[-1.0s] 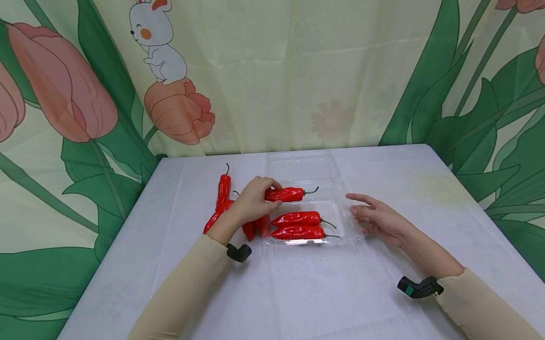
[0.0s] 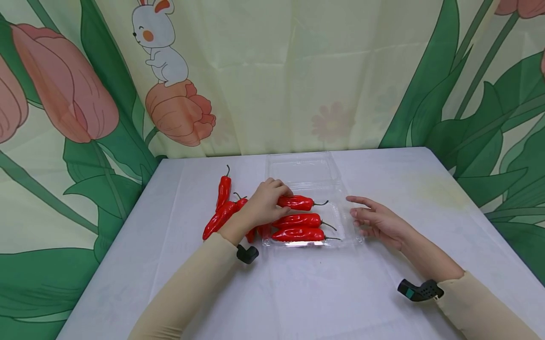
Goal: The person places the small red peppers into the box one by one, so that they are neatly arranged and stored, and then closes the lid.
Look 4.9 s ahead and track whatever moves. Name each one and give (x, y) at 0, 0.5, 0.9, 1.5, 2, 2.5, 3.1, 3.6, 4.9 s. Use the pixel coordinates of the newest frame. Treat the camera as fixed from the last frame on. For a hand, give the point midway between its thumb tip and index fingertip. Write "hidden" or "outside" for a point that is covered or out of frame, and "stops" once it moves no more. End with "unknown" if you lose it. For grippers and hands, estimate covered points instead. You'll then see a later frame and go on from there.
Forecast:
left hand: (295, 205) (298, 207) (296, 207) (291, 207) (284, 204) (273, 204) (256, 209) (239, 210) (222, 217)

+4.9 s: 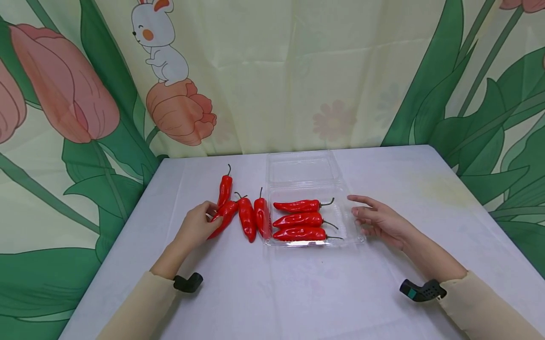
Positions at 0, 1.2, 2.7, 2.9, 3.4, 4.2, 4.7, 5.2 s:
small red pepper: (224, 218) (221, 218) (223, 205) (229, 205) (241, 205) (256, 208) (267, 203) (281, 203)
left hand: (222, 216) (218, 214) (220, 202) (224, 202) (238, 203) (255, 204) (264, 201) (278, 201)

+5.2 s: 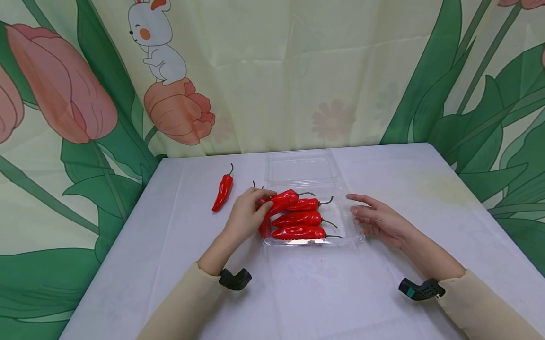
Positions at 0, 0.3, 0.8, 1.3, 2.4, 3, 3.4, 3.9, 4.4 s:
small red pepper: (280, 202) (288, 205) (299, 219) (302, 223) (299, 229) stops
left hand: (277, 201) (285, 203) (295, 215) (302, 221) (289, 216) (277, 211) (272, 210) (264, 208) (255, 208)

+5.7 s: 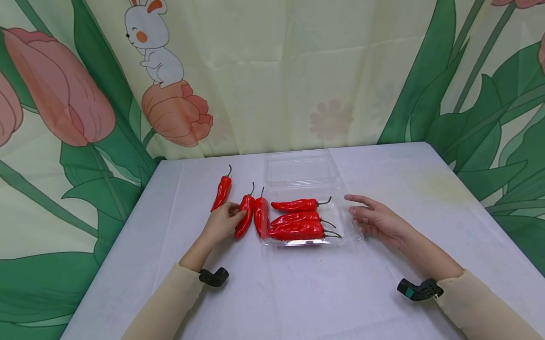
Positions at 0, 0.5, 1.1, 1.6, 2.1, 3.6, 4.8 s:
small red pepper: (244, 216) (243, 216) (242, 212) (243, 204) (248, 198) (274, 198) (295, 208)
left hand: (245, 212) (246, 212) (244, 208) (245, 202) (248, 197) (276, 197) (294, 208)

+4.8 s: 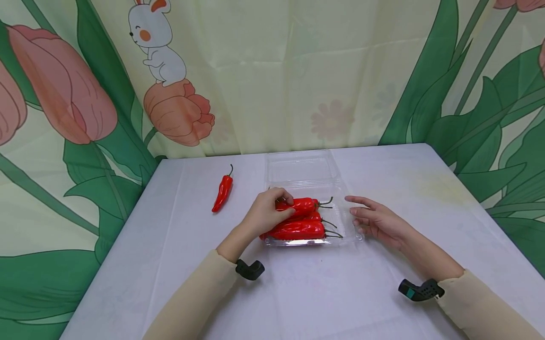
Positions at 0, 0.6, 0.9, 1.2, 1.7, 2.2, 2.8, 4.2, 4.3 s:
small red pepper: (265, 221) (265, 221) (265, 221) (265, 221) (265, 221) (265, 221) (263, 218) (253, 212) (252, 212)
left hand: (296, 208) (299, 210) (295, 208) (288, 205) (273, 197) (260, 200) (262, 208) (253, 202) (252, 202)

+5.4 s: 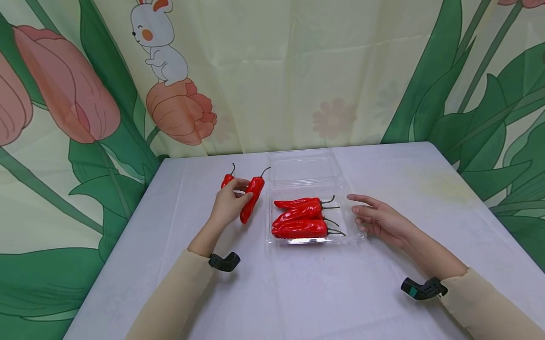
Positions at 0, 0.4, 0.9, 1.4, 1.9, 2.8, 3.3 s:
small red pepper: (251, 198) (259, 196) (268, 189) (278, 188) (287, 188) (298, 192) (300, 194)
left hand: (253, 189) (262, 186) (271, 184) (280, 185) (290, 185) (300, 189) (302, 192)

